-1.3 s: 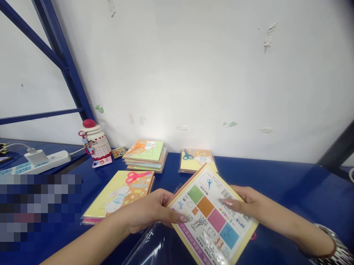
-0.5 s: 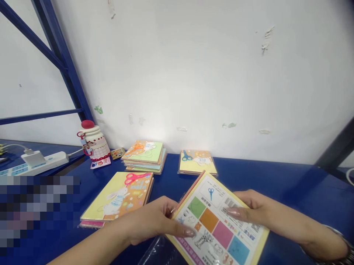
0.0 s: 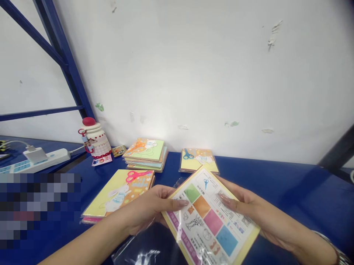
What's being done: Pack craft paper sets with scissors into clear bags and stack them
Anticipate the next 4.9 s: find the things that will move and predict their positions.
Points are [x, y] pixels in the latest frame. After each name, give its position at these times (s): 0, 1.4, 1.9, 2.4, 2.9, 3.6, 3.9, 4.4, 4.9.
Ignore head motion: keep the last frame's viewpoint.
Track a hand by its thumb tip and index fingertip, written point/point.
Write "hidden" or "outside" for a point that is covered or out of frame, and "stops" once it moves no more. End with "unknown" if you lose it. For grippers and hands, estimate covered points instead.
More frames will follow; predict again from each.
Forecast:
pink-fronted craft paper set: [210, 219] [194, 221] [187, 234] [186, 237] [185, 236] [178, 222] stops
clear plastic bag: [169, 237] [183, 230] [183, 234] [184, 236] [184, 235] [178, 220] stops
left hand: [188, 206]/[192, 208] [186, 197]/[193, 192] [185, 195]/[190, 185] [185, 194]/[190, 184] [186, 192]/[190, 181] [176, 179]/[177, 170] stops
right hand: [220, 198]/[205, 174] [241, 200]/[227, 163] [241, 230]/[225, 173] [235, 241]/[218, 176] [223, 243]/[219, 180] [255, 231]/[241, 206] [256, 236]/[244, 209] [252, 233]/[244, 211] [253, 232]/[248, 212]

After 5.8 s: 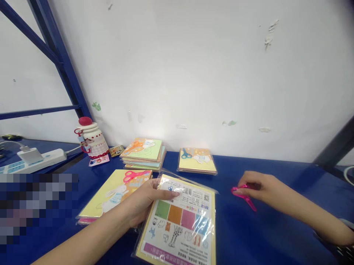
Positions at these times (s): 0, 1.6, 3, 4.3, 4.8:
pink-fronted craft paper set: [179, 222] [184, 201] [192, 221] [198, 239] [199, 242]
clear plastic bag: [179, 220] [189, 211] [192, 217] [198, 238] [199, 240]
small pink scissors: [244, 196] [225, 202] hidden hidden hidden
left hand: [180, 196]/[181, 187] [173, 220]/[191, 195] [183, 200]/[186, 181] [183, 217]/[189, 200] [186, 220]/[190, 200]
right hand: [234, 189]/[242, 194] [256, 231]/[239, 208] [210, 233]/[192, 200] [221, 229]/[203, 201] [247, 208]/[203, 201]

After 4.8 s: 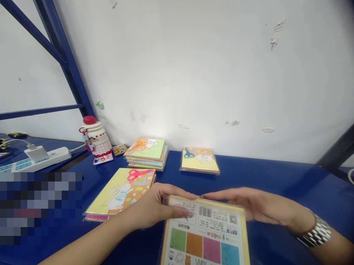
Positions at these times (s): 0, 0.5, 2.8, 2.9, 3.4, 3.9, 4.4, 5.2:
pink-fronted craft paper set: [205, 239] [197, 247] [195, 189] [191, 176] [191, 157] [195, 156] [195, 152] [201, 154]
clear plastic bag: [205, 238] [197, 246] [195, 189] [191, 176] [191, 157] [195, 156] [195, 152] [201, 154]
left hand: [191, 218]/[195, 199] [190, 226]/[195, 186] [162, 203]/[188, 193] [162, 196]/[187, 184] [149, 176]/[169, 157] [153, 175]/[168, 158] [184, 162]/[184, 147] [180, 163]/[189, 159]
right hand: [253, 207]/[207, 200] [205, 228]/[218, 227] [258, 209]/[226, 190] [252, 194]/[220, 176] [216, 163]/[198, 160] [223, 162]/[200, 156] [221, 156]/[203, 147] [228, 166]/[205, 156]

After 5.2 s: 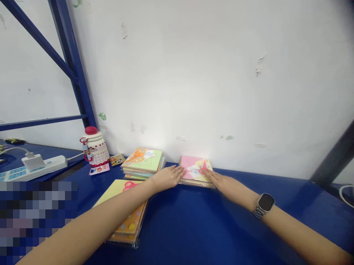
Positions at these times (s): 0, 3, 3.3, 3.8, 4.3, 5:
yellow-fronted craft paper set: [123, 205] hidden [187, 187] [191, 202] [183, 195] [195, 209]
clear plastic bag: [123, 205] hidden [186, 187] [189, 202] [182, 195] [195, 212]
right hand: [223, 181]/[201, 170] [208, 222]/[197, 209] [223, 225]/[199, 201] [208, 211]/[198, 204] [203, 212]/[198, 195] outside/[206, 242]

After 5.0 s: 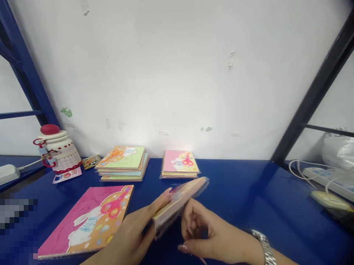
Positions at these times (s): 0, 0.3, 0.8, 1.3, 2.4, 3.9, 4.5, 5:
yellow-fronted craft paper set: [180, 201] [169, 191] [181, 205] [183, 203] [182, 208] [206, 174] [208, 177] [208, 176]
clear plastic bag: [180, 204] [169, 193] [180, 210] [181, 210] [188, 215] [137, 158] [149, 168] [158, 168]
small pink scissors: hidden hidden hidden hidden hidden [140, 172] [152, 180] [170, 186]
left hand: [155, 220]/[167, 195] [156, 210]/[162, 190] [159, 227]/[171, 203] [160, 229]/[171, 204] [166, 220]/[168, 190] [126, 169]/[121, 154] [133, 184]/[130, 158] [138, 195]/[135, 170]
right hand: [181, 258]/[188, 230] [193, 258]/[196, 224] [198, 247]/[190, 218] [199, 222]/[190, 203] [192, 217]/[176, 207] [217, 166]/[212, 165] stops

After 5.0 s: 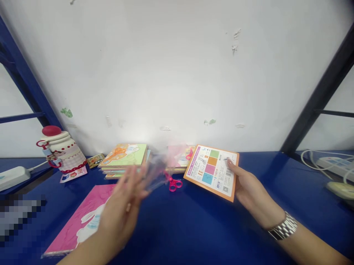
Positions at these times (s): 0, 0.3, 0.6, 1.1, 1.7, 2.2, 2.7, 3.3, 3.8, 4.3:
yellow-fronted craft paper set: [213, 171] [213, 172] [213, 171] [191, 202] [170, 198] [172, 199] [177, 193] [173, 189] [184, 207] [185, 210]
clear plastic bag: [158, 166] [151, 169] [157, 153] [153, 163] stops
small pink scissors: [173, 183] [184, 196] [184, 196] hidden hidden hidden hidden hidden hidden hidden
left hand: [139, 193]/[134, 169] [133, 178]/[124, 155] [159, 187]/[162, 167] [160, 190]/[183, 190] [165, 197]/[173, 188] [163, 198]/[173, 189] [159, 190]/[167, 186] [160, 190]/[164, 179] [169, 221]/[176, 199] [174, 248]/[182, 209]
right hand: [223, 162]/[219, 160] [223, 162]/[220, 162] [223, 160]/[220, 161] [208, 218]/[187, 202] [189, 205]/[193, 169] [188, 229]/[202, 166] [213, 166]/[204, 161] [219, 178]/[205, 155] [205, 204]/[207, 170] [209, 200]/[207, 176]

